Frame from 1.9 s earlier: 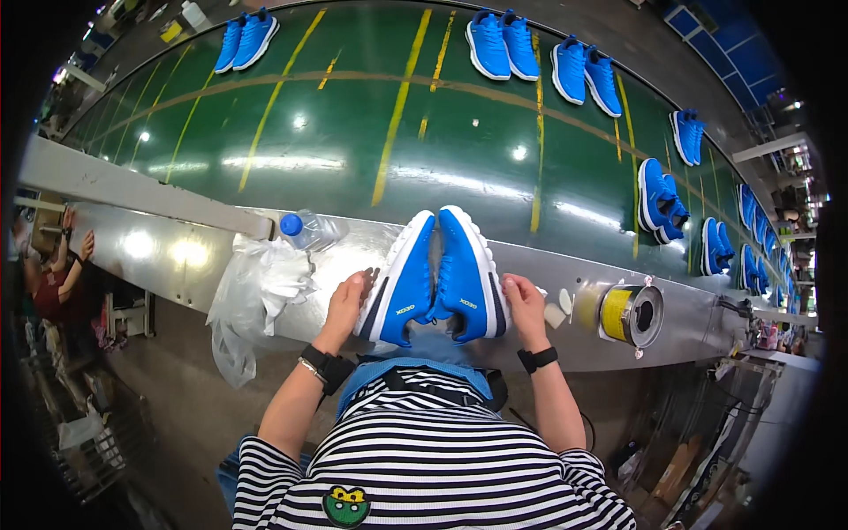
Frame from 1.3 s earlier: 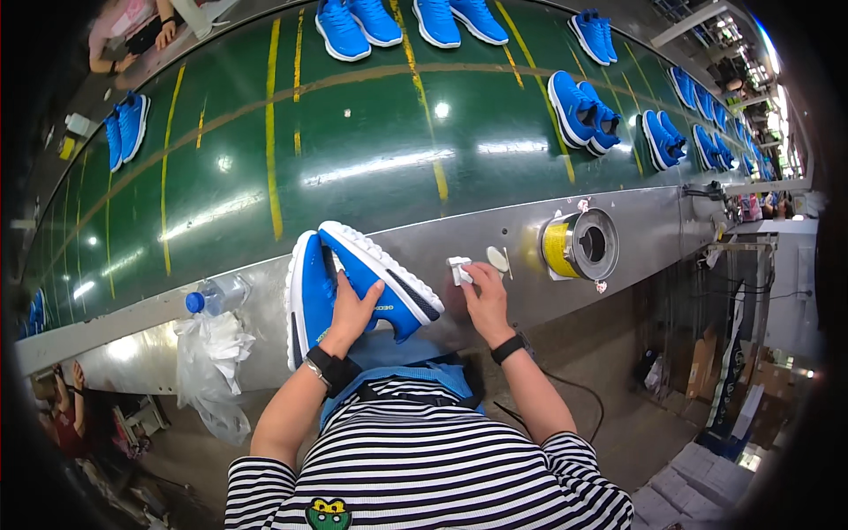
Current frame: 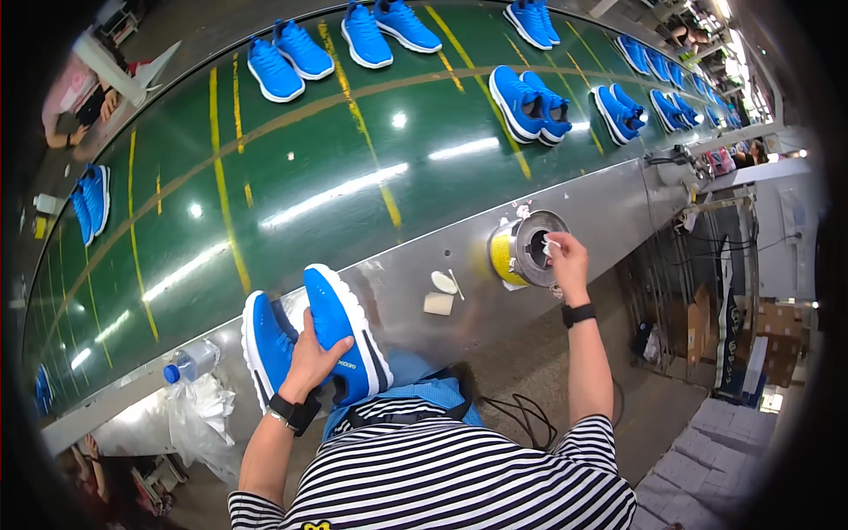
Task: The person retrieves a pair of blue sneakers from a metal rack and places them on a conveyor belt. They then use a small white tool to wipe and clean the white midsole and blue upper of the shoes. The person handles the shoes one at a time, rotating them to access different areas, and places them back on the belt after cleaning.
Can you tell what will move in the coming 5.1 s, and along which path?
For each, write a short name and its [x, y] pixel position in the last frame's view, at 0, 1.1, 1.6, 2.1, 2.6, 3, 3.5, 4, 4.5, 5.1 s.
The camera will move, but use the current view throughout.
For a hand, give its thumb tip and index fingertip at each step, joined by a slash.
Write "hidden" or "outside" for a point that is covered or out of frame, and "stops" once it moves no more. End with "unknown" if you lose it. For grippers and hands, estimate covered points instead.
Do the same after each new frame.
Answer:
small white wiping cloth: [549, 245] [355, 311] [350, 296] [354, 309] [351, 283] [359, 290] [353, 297] [358, 306] [356, 295] [377, 280]
right hand: [550, 247]/[547, 238] [366, 307]/[363, 307] [365, 302]/[362, 302] [368, 308]/[363, 310] [363, 290]/[362, 290] [363, 296]/[364, 294] [363, 297]/[362, 294] [364, 307]/[367, 303] [363, 300]/[365, 297] [383, 284]/[384, 278]

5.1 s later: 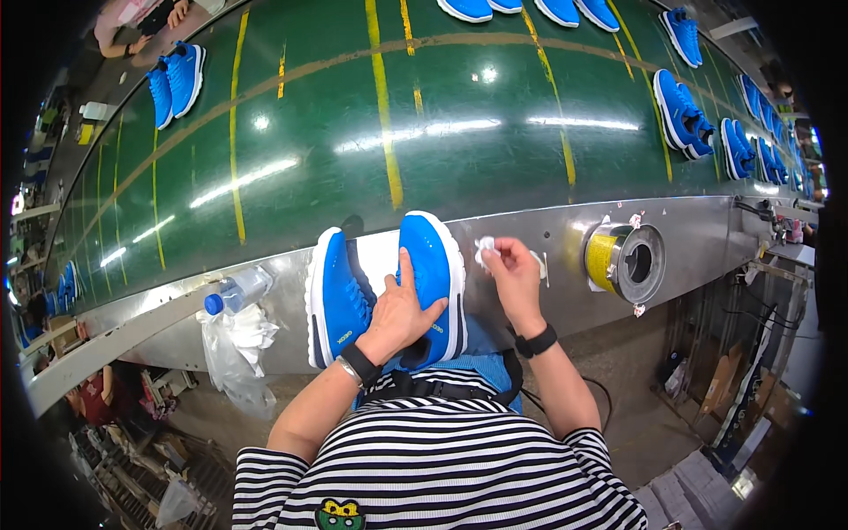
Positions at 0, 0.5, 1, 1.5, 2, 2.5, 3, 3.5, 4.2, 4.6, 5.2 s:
small white wiping cloth: [485, 248] [451, 239] [451, 266] [451, 260] [452, 259] [452, 266] [451, 265] [435, 233] [415, 216] [439, 262] [445, 268]
right hand: [485, 252]/[487, 245] [458, 254]/[459, 251] [453, 268]/[455, 264] [449, 263]/[452, 260] [460, 269]/[457, 258] [454, 269]/[455, 268] [452, 260]/[454, 260] [446, 242]/[447, 242] [424, 216]/[427, 217] [450, 264]/[441, 257] [456, 274]/[447, 268]

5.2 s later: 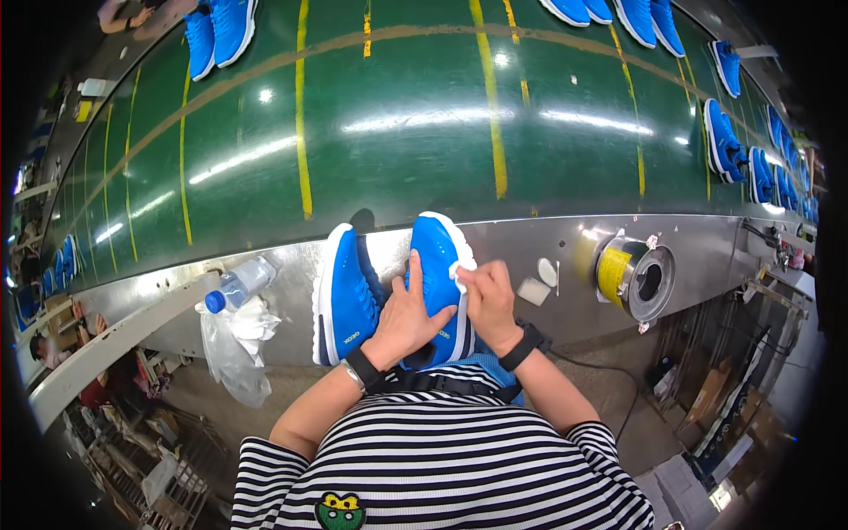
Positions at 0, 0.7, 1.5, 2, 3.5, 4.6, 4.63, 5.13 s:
blue sneaker with white sole: [441, 285] [439, 282] [441, 282] [440, 281] [440, 282] [436, 276] [434, 277] [466, 262]
small white wiping cloth: [457, 272] [464, 273] [468, 267] [467, 282] [474, 272] [460, 310] [458, 322] [535, 320]
left hand: [450, 312]/[408, 250] [448, 298]/[407, 249] [449, 298]/[410, 249] [448, 298]/[408, 249] [452, 297]/[411, 249] [443, 287]/[406, 241] [443, 287]/[406, 242] [474, 291]/[434, 243]
right hand: [468, 279]/[460, 273] [467, 270]/[470, 268] [468, 263]/[473, 261] [474, 274]/[475, 272] [472, 266]/[475, 267] [468, 316]/[466, 314] [465, 323]/[463, 322] [541, 315]/[541, 312]

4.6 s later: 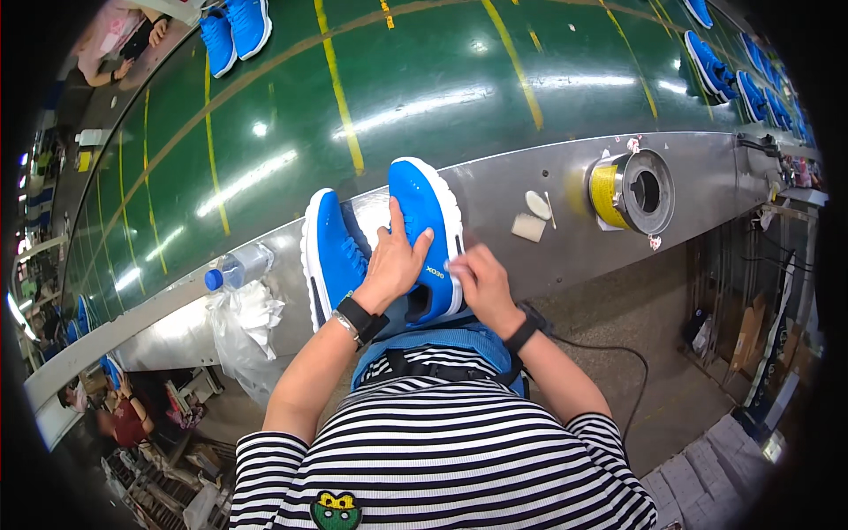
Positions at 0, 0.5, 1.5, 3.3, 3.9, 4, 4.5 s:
blue sneaker with white sole: [428, 238] [457, 219] [466, 216] [464, 208] [453, 217] [455, 218] [457, 258]
small white wiping cloth: [450, 266] [536, 257] [564, 243] [564, 210] stops
left hand: [429, 234]/[386, 200] [462, 233]/[414, 196] [314, 268]/[333, 262] [311, 260]/[348, 248] [330, 262]/[365, 254] [328, 262]/[363, 253] [370, 312]/[336, 248]
right hand: [459, 268]/[456, 267] [542, 251]/[541, 249] [569, 238]/[569, 234] [476, 241]/[470, 227] [471, 245]/[453, 245] [471, 244]/[453, 243] [485, 259]/[468, 265]

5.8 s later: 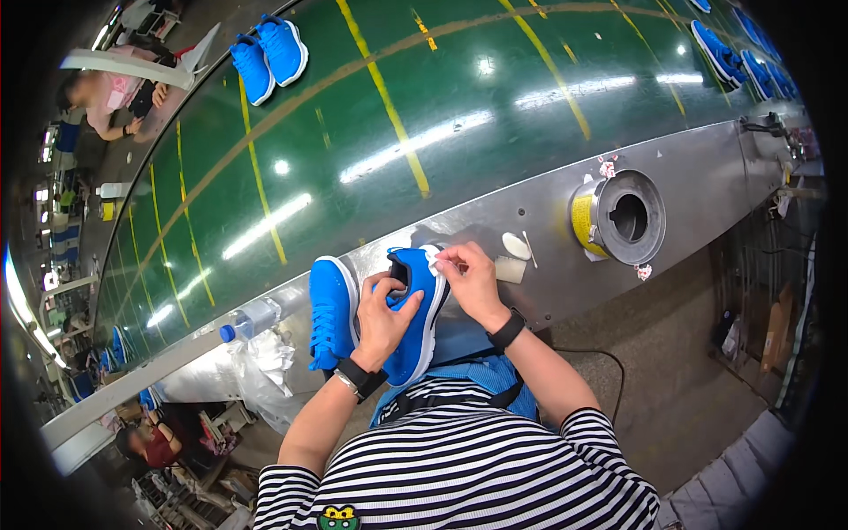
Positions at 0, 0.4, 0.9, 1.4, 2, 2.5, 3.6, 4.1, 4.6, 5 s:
blue sneaker with white sole: [413, 314] [419, 311] [423, 311] [418, 277] [417, 281] [417, 280] [420, 285] [402, 300] stops
small white wiping cloth: [433, 258] [448, 265] [433, 255] [500, 245] [477, 264] [467, 259] [513, 287] [447, 310] [392, 264] [412, 274]
left hand: [418, 295]/[401, 286] [420, 299]/[404, 299] [427, 304]/[411, 305] [436, 320]/[445, 305] [449, 309]/[466, 270] [446, 309]/[465, 272] [438, 333]/[464, 316] [443, 347]/[462, 336] stops
right hand: [439, 261]/[442, 256] [449, 268]/[451, 266] [440, 253]/[440, 249] [503, 246]/[501, 243] [483, 266]/[479, 262] [474, 262]/[473, 261] [515, 293]/[514, 288] [457, 307]/[454, 307] [397, 263]/[398, 263] [419, 276]/[417, 273]

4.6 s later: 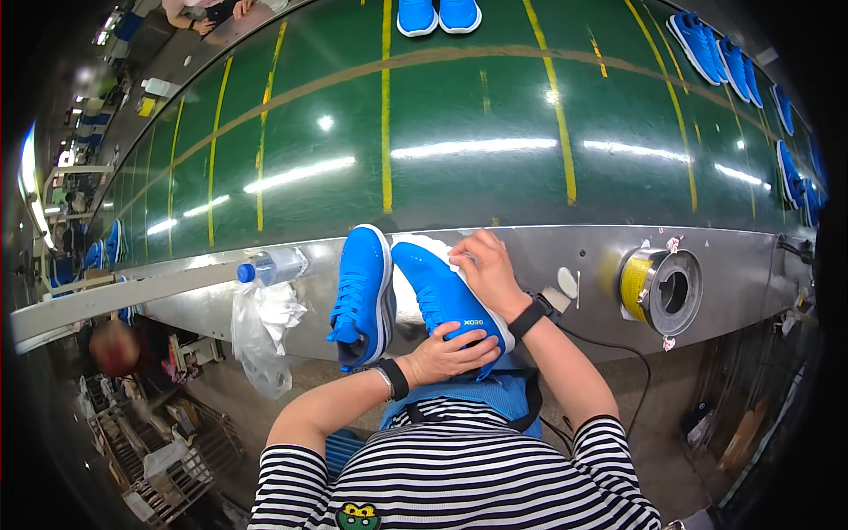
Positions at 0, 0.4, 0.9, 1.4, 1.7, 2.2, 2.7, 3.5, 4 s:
blue sneaker with white sole: [448, 294] [449, 295] [453, 294] [454, 295] [456, 295] [467, 316] [459, 329] [458, 317] [426, 301]
blue sneaker with white sole: [362, 295] [362, 295] [362, 295] [362, 295] [369, 291] [400, 301] [376, 311] [377, 311] [393, 293]
small white wiping cloth: [453, 260] [469, 276] [465, 264] [583, 273] stops
left hand: [475, 357]/[498, 352] [475, 357]/[498, 354] [478, 356]/[502, 351] [424, 355]/[445, 331] [349, 340]/[352, 302] [385, 334]/[356, 291] [355, 328]/[326, 296] [349, 344]/[318, 312] [394, 339]/[358, 302]
right hand: [457, 260]/[458, 260] [473, 279]/[473, 276] [474, 266]/[475, 262] [590, 291]/[594, 272] [485, 332]/[492, 294] [482, 331]/[505, 293] [497, 327]/[520, 298] [502, 339]/[523, 301] [455, 333]/[488, 288]

